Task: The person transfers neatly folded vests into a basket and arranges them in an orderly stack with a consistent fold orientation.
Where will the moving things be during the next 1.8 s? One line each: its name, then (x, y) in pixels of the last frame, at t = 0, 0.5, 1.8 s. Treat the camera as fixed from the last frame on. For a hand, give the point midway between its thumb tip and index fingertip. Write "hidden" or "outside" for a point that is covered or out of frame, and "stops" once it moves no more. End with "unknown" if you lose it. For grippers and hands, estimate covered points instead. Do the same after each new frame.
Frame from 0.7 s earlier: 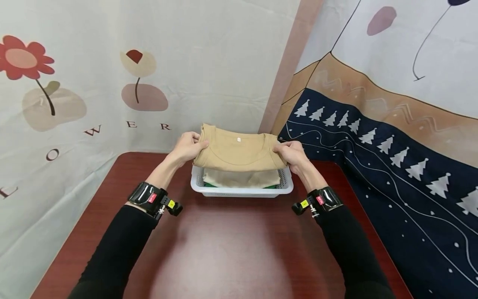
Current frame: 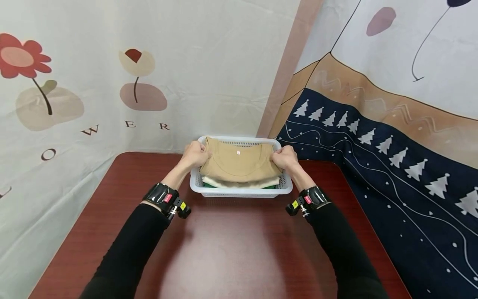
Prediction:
left hand: (206, 154) (208, 158) (210, 165)

